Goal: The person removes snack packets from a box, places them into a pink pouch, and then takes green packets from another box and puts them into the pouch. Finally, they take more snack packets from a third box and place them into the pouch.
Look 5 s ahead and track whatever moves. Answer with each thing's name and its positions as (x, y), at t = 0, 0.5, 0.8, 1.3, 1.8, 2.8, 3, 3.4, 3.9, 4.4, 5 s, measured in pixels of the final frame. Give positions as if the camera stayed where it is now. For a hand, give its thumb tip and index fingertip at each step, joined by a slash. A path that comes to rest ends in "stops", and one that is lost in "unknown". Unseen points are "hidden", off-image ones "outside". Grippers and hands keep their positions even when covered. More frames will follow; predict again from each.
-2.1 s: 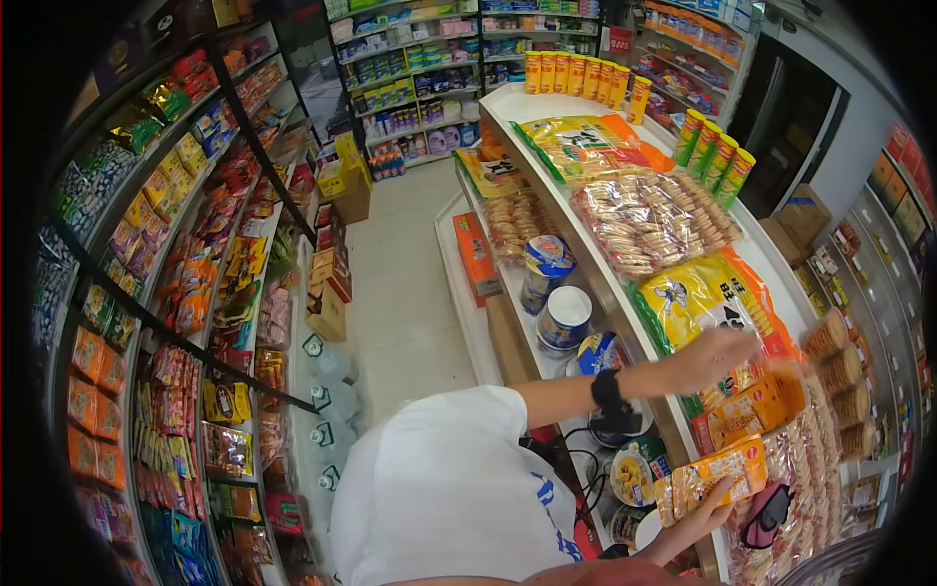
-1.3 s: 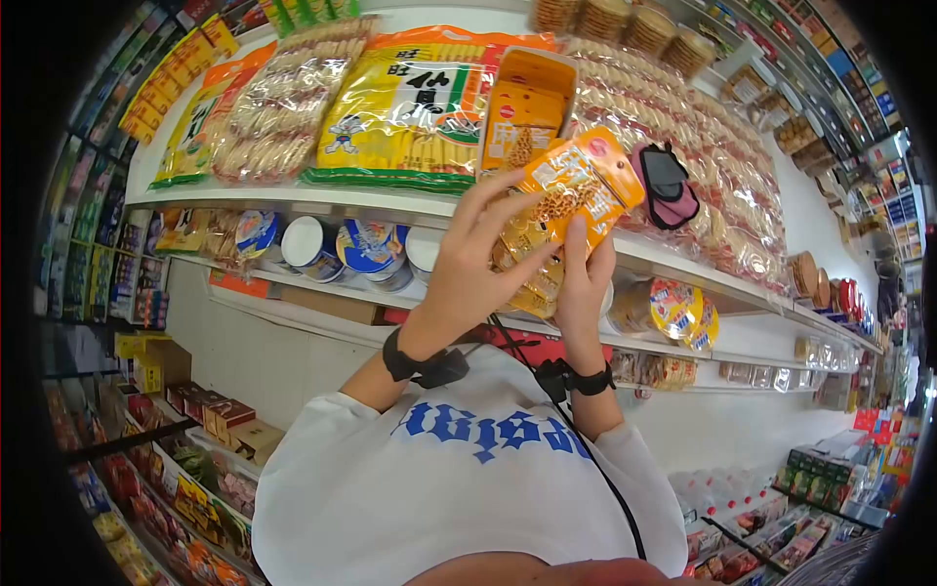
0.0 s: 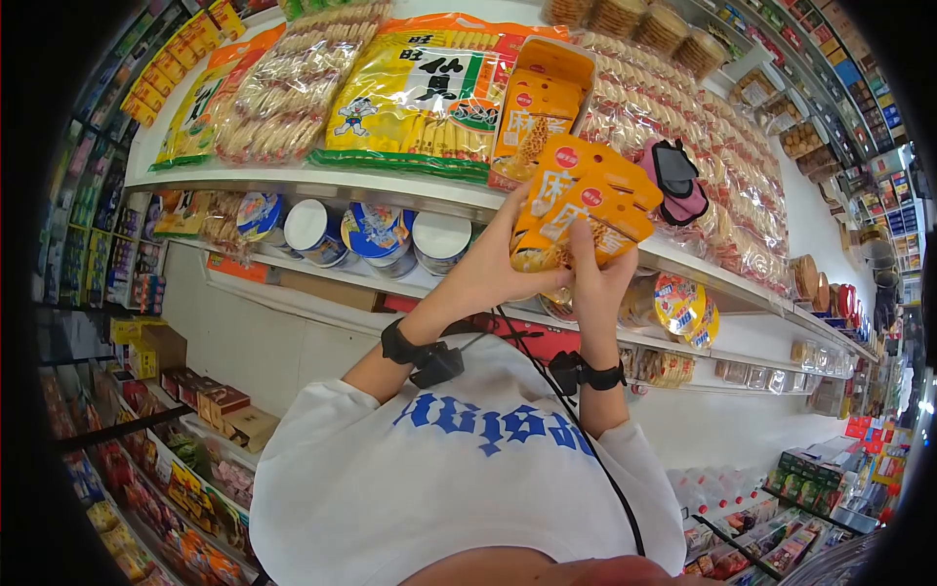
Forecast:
stack of orange snack packets: (583, 208) (602, 209) (575, 161) (552, 114) (534, 115) (539, 123) (534, 132) (544, 125) stops
left hand: (568, 274)/(546, 184) (563, 260)/(561, 170) (533, 182)/(530, 106) (522, 154)/(507, 89) (536, 141)/(493, 71) (539, 148)/(507, 79) (537, 137)/(481, 71) (551, 151)/(507, 69) (560, 156)/(535, 96) (549, 167)/(534, 118) (524, 147)/(538, 111)
right hand: (577, 227)/(596, 205) (591, 219)/(610, 200) (553, 172)/(581, 144) (530, 132)/(578, 88) (548, 135)/(579, 94) (542, 158)/(583, 108) (572, 135)/(613, 97) (579, 117)/(593, 96) (575, 111)/(579, 99) (564, 109)/(579, 84) (574, 100)/(582, 83)

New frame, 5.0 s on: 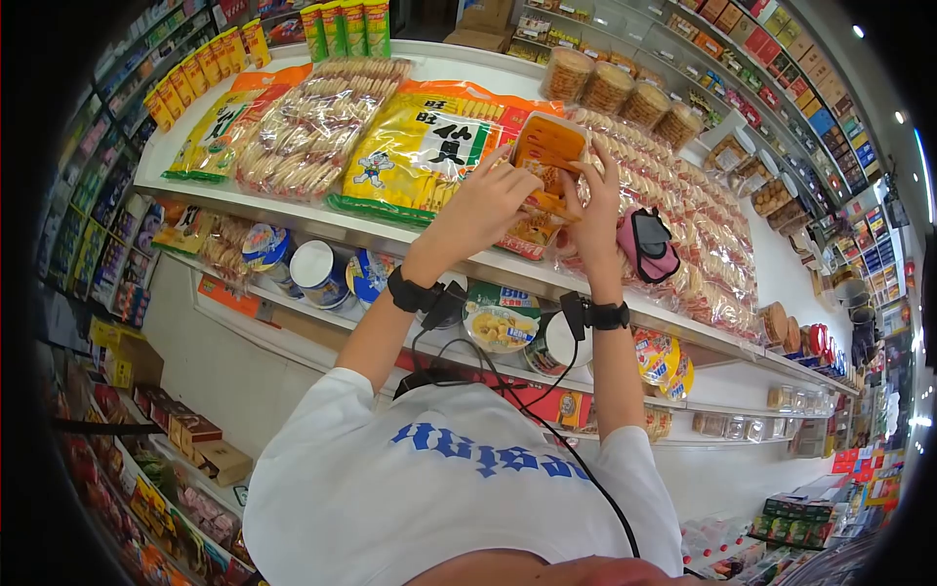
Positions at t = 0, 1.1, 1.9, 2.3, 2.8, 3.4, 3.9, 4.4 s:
stack of orange snack packets: (543, 199) (590, 245) (642, 382) (601, 450) (586, 557) outside outside (745, 570)
orange snack display box: (545, 176) (652, 249) (693, 379) (639, 447) (632, 575) outside outside (762, 582)
left hand: (525, 212)/(540, 182) (546, 226)/(550, 202) (600, 399)/(615, 346) (560, 450)/(593, 406) (586, 541)/(623, 510) outside outside (735, 560)/(738, 561)
right hand: (568, 173)/(576, 159) (600, 260)/(679, 235) (659, 396)/(689, 365) (593, 470)/(654, 445) (581, 572)/(656, 568) outside outside (752, 578)/outside

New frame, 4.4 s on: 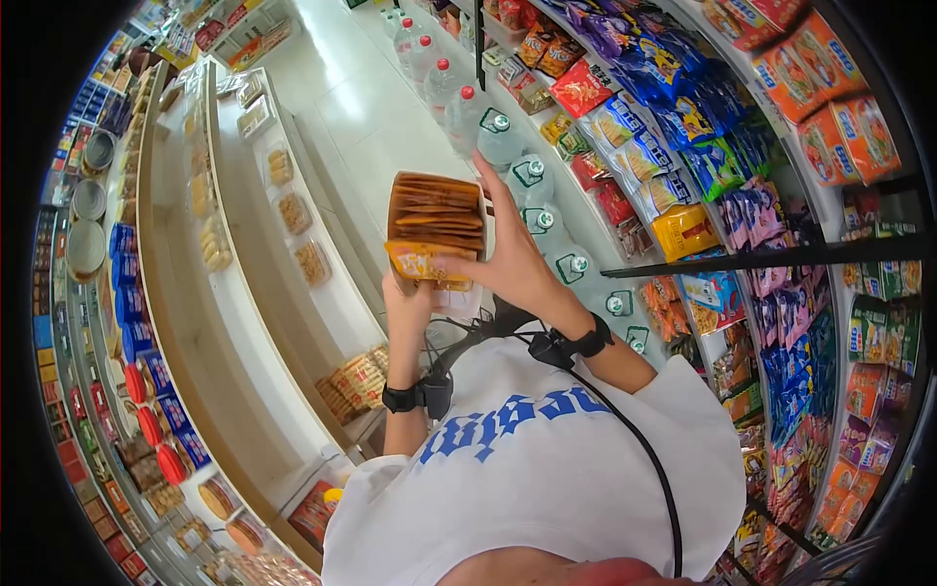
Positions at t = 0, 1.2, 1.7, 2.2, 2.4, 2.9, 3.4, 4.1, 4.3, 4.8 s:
stack of orange snack packets: (433, 259) (444, 49) (477, 93) (523, 118) (524, 119) (527, 122) (532, 121) stops
orange snack display box: (436, 239) (445, 33) (480, 82) (524, 111) (526, 113) (530, 115) (536, 116) stops
left hand: (429, 268)/(425, 248) (433, 56)/(435, 45) (425, 90)/(431, 94) (408, 191)/(394, 193) (411, 193)/(398, 192) stops
right hand: (442, 261)/(477, 156) (434, 58)/(444, 60) (466, 101)/(475, 100) (503, 126)/(505, 125) (505, 128)/(508, 127) (512, 130)/(513, 129) (518, 129)/(519, 129) (526, 130)/(527, 131) (528, 131)/(528, 130) (531, 123)/(528, 123)

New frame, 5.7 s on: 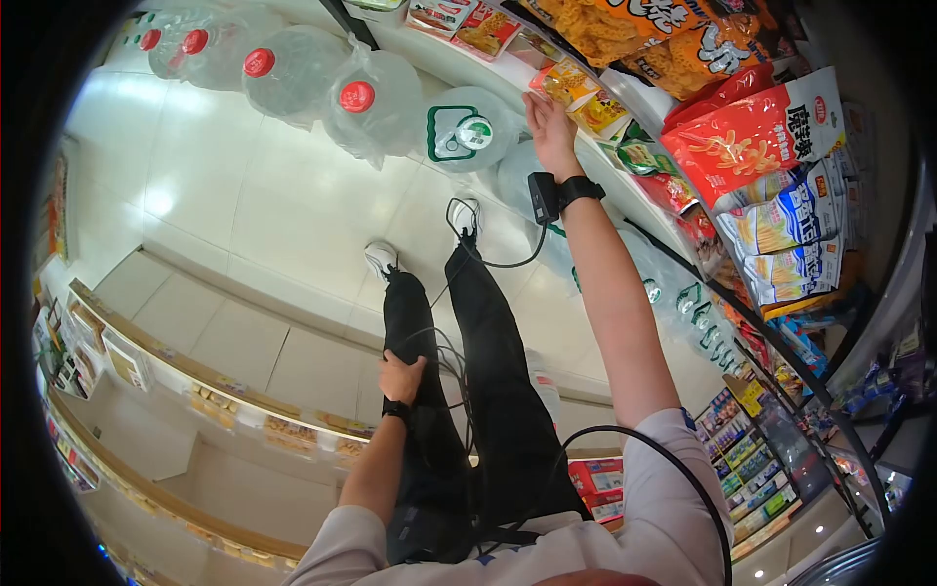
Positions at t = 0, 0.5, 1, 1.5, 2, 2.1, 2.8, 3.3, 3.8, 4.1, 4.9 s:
green snack display box: (643, 155) (643, 155) (643, 155) (643, 155) (643, 155) (643, 155) (643, 155) (643, 155) (642, 156) (630, 158) (607, 270)
left hand: (423, 358)/(389, 354) (424, 359)/(390, 355) (429, 359)/(396, 357) (429, 361)/(396, 357) (431, 361)/(396, 357) (430, 360)/(396, 356) (427, 360)/(394, 354) (426, 359)/(393, 354) (426, 359)/(393, 353) (424, 358)/(391, 353) (391, 357)/(378, 353)
right hand: (559, 98)/(542, 97) (529, 48)/(497, 69) (533, 52)/(523, 58) (522, 60)/(511, 63) (536, 73)/(533, 83) (540, 70)/(535, 82) (591, 123)/(568, 129) (637, 168)/(610, 173) (624, 165)/(614, 151) (615, 175)/(606, 162) (586, 316)/(584, 292)

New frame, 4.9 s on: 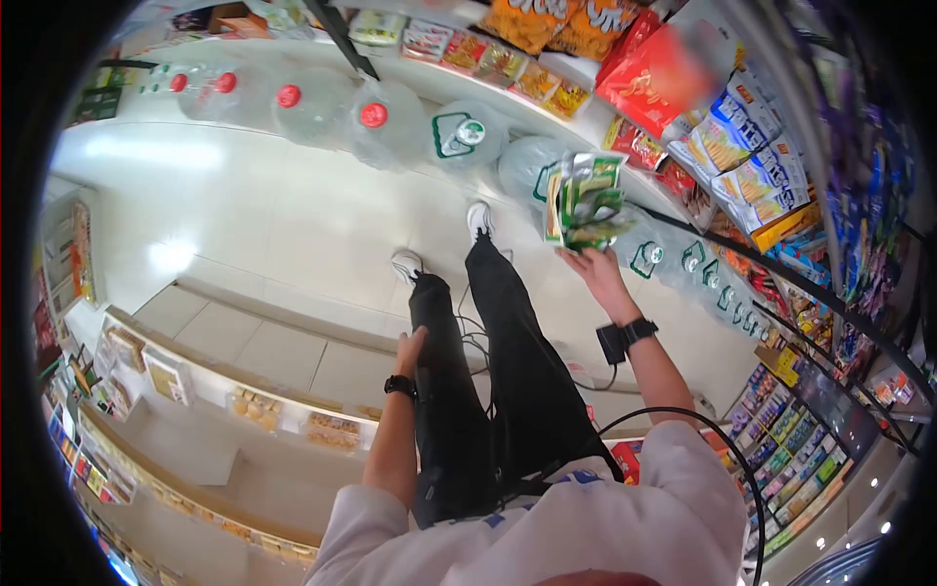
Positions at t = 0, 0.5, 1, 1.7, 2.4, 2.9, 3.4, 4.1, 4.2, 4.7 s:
green snack display box: (586, 201) (533, 488) outside outside (685, 562) (690, 530) (693, 553) (672, 581) (670, 577) (666, 575)
bunch of green snack packets: hidden hidden hidden outside (685, 572) (731, 525) (734, 515) (716, 551) (710, 558) (675, 565)
left hand: (425, 328)/(413, 333) (544, 566)/(367, 500) outside outside (697, 572)/(703, 579) (734, 535)/(736, 531) (738, 522)/(740, 520) (720, 554)/(722, 555) (714, 560)/(716, 561) (683, 568)/(688, 567)
right hand: (583, 251)/(578, 234) (591, 439)/(564, 398) (526, 552)/(481, 532) (601, 577)/(586, 574) (679, 552)/(674, 550) (697, 534)/(692, 529) (707, 553)/(701, 550) (686, 579)/(684, 570) (685, 577)/(681, 568) (698, 569)/(691, 571)

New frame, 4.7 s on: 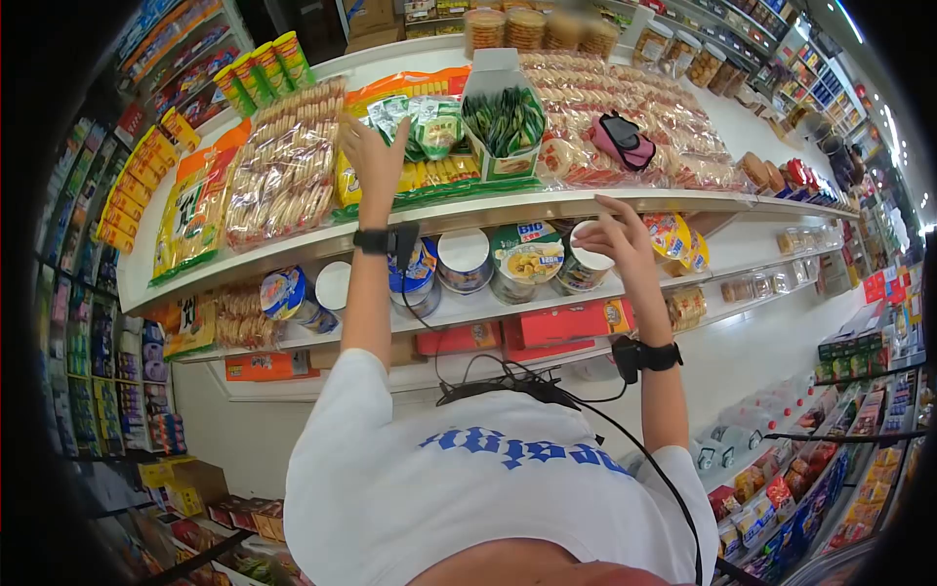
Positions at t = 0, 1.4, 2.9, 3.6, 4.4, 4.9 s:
small stack of green snack packets: hidden hidden (423, 113) (413, 169) (582, 151) (563, 142)
pink and black cloth pouch: (622, 141) (622, 141) (622, 141) (609, 135) (597, 115) (598, 172)
left hand: (405, 122)/(357, 115) (490, 103)/(484, 103) (413, 114)/(403, 102) (389, 173)/(389, 161) (568, 166)/(562, 129) (566, 158)/(525, 115)
right hand: (606, 215)/(597, 199) (642, 218)/(628, 214) (545, 120)/(558, 100) (617, 138)/(621, 126) (596, 126)/(586, 102) (567, 183)/(572, 157)

